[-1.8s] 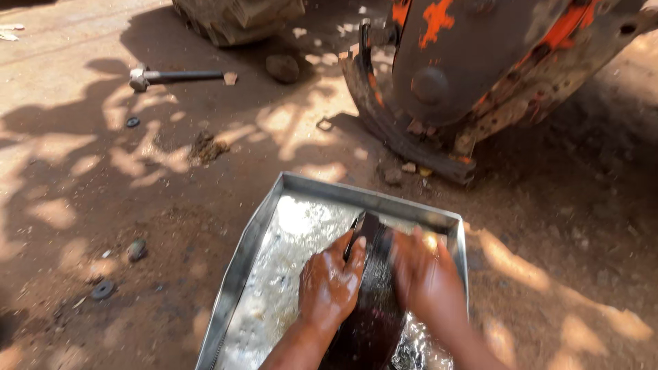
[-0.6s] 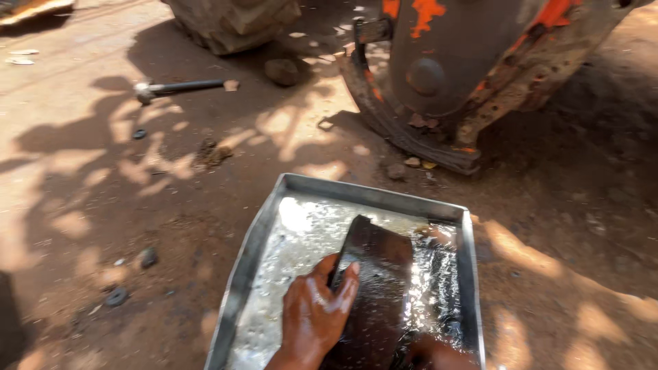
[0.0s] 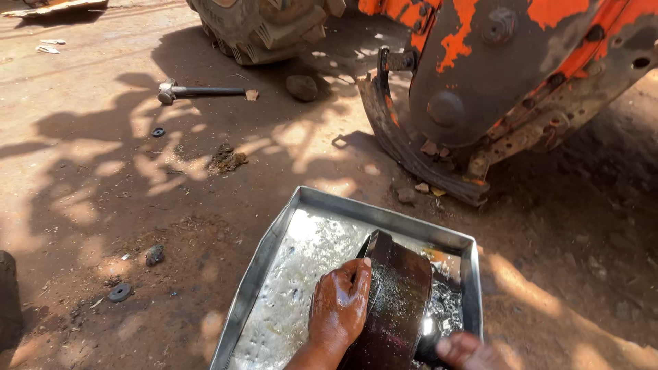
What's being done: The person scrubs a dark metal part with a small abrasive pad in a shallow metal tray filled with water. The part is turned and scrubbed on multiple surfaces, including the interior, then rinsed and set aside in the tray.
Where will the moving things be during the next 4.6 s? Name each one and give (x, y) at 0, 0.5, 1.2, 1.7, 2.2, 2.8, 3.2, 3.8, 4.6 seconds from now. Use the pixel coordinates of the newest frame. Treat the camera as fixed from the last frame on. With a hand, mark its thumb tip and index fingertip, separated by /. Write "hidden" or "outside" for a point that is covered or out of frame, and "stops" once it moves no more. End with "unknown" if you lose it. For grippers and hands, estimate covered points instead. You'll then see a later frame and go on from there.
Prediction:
dark round metal drum with central hub: (389, 308) (383, 315) (379, 326) (377, 329) (380, 299) (402, 291) (401, 287) (397, 312) (406, 301)
small dark abrasive pad: (434, 353) (443, 285) (398, 268) (394, 246) (431, 238) (447, 251) (435, 240) (448, 269) (452, 330)
left hand: (368, 262)/(367, 276) (387, 278)/(366, 246) (391, 300)/(374, 263) (392, 281)/(356, 263) (404, 267)/(385, 246) (401, 234)/(384, 246) (399, 235)/(357, 226) (431, 255)/(385, 213) (454, 272)/(418, 226)
right hand: (442, 330)/(444, 340) (437, 260)/(440, 257) (384, 221)/(392, 247) (378, 245)/(381, 235) (414, 233)/(425, 229) (433, 250)/(451, 242) (423, 246)/(443, 237) (431, 251)/(441, 258) (443, 336)/(449, 321)

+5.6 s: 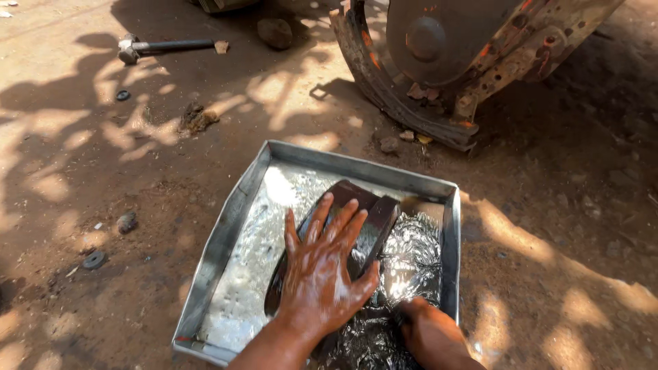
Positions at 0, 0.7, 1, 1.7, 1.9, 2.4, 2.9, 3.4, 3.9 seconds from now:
dark round metal drum with central hub: (331, 259) (342, 255) (338, 252) (347, 251) (347, 252) (344, 252) (342, 251) (343, 243) (346, 247)
small dark abrasive pad: (402, 314) (370, 279) (365, 280) hidden hidden hidden hidden hidden (385, 290)
left hand: (381, 269)/(358, 212) (397, 227)/(387, 204) (384, 213)/(377, 210) (380, 214)/(374, 211) (382, 215)/(375, 212) (391, 213)/(384, 211) (390, 211)/(383, 208) stops
right hand: (411, 335)/(401, 320) (371, 273)/(377, 251) (361, 283)/(371, 263) (365, 276)/(368, 262) (374, 246)/(381, 243) (374, 259)/(381, 257) (366, 271)/(367, 261) (381, 274)/(392, 263) (401, 271)/(378, 276)

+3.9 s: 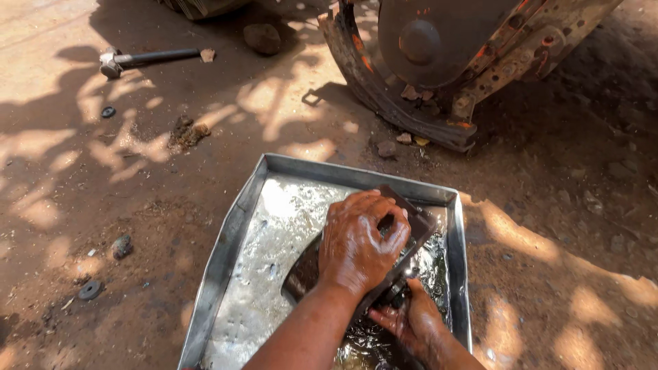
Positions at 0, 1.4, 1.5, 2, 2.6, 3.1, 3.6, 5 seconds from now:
dark round metal drum with central hub: (358, 262) (358, 274) (353, 267) (354, 271) (351, 261) (354, 260) (362, 256) (343, 262)
small dark abrasive pad: (394, 298) (392, 351) (409, 335) (393, 329) (393, 310) hidden hidden (293, 297)
left hand: (405, 218)/(397, 218) (383, 235)/(379, 230) (383, 234)/(378, 229) (384, 233)/(378, 231) (382, 222)/(371, 213) (386, 219)/(375, 212) (426, 211)/(396, 200) (340, 220)/(324, 180)
right hand: (410, 277)/(386, 284) (394, 320)/(387, 339) (404, 321)/(407, 329) (404, 340)/(401, 321) (408, 312)/(403, 303) (341, 328)/(338, 307) (316, 340)/(319, 327) (285, 303)/(302, 302)

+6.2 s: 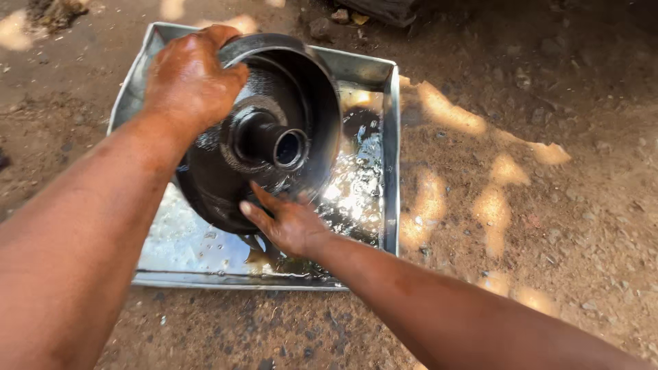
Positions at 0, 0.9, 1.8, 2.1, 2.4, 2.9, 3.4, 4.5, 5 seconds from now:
dark round metal drum with central hub: (257, 136) (245, 140) (251, 136) (249, 134) (251, 137) (268, 123) (259, 139) (257, 135) (257, 133)
small dark abrasive pad: (257, 201) (320, 147) (239, 220) (252, 224) (230, 229) (288, 180) (283, 195) hidden (248, 222)
left hand: (244, 69)/(231, 31) (244, 68)/(235, 31) (248, 66)/(242, 30) (250, 63)/(245, 23) (253, 68)/(249, 29) (268, 57)/(253, 43) (262, 72)/(237, 61) (264, 59)/(247, 41) (267, 57)/(247, 40)
right hand: (240, 212)/(252, 189) (291, 234)/(300, 169) (230, 238)/(257, 190) (252, 243)/(262, 190) (222, 244)/(237, 189) (293, 226)/(302, 209) (287, 254)/(276, 202) (226, 251)/(229, 187) (238, 244)/(239, 188)

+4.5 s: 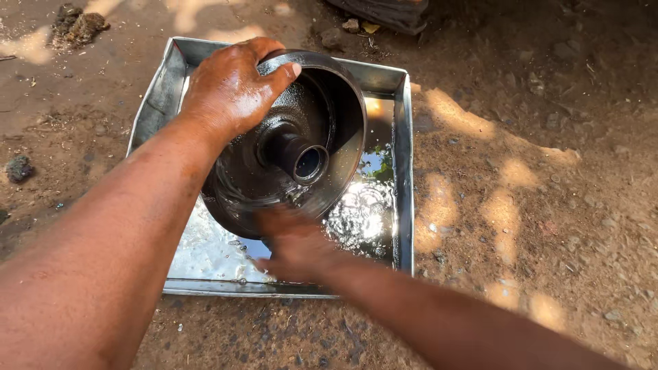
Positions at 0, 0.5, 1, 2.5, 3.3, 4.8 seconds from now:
small dark abrasive pad: hidden (270, 228) (338, 233) (246, 221) hidden (280, 220)
left hand: (293, 71)/(276, 54) (295, 70)/(276, 53) (294, 66)/(275, 47) (304, 67)/(281, 44) (310, 73)/(287, 51) (311, 78)/(282, 43)
right hand: (249, 256)/(252, 194) (261, 249)/(261, 195) (347, 231)/(344, 223) (260, 220)/(258, 203) (308, 210)/(324, 197) (288, 245)/(295, 233)

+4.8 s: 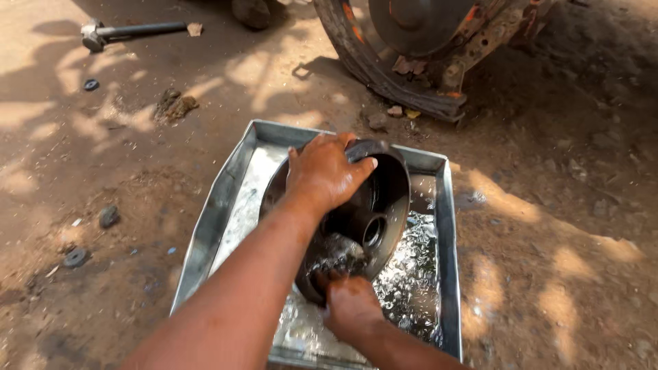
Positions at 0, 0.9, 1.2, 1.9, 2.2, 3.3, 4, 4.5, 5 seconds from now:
dark round metal drum with central hub: (337, 221) (319, 254) (323, 245) (333, 216) (362, 214) (343, 215) (344, 209) (338, 210) (341, 214)
small dark abrasive pad: (324, 283) (286, 317) hidden hidden hidden hidden (319, 270) (304, 273) hidden
left hand: (369, 161)/(345, 133) (273, 289)/(238, 264) (285, 286)/(261, 279) (347, 183)/(310, 145) (393, 190)/(381, 144) (366, 182)/(363, 144) stops
right hand: (330, 309)/(337, 298) (291, 342)/(292, 315) (338, 337)/(337, 313) (299, 227)/(304, 220) (327, 202)/(332, 193) (306, 267)/(305, 275) (318, 274)/(318, 273) (304, 277)/(305, 273) (303, 293)/(312, 268)

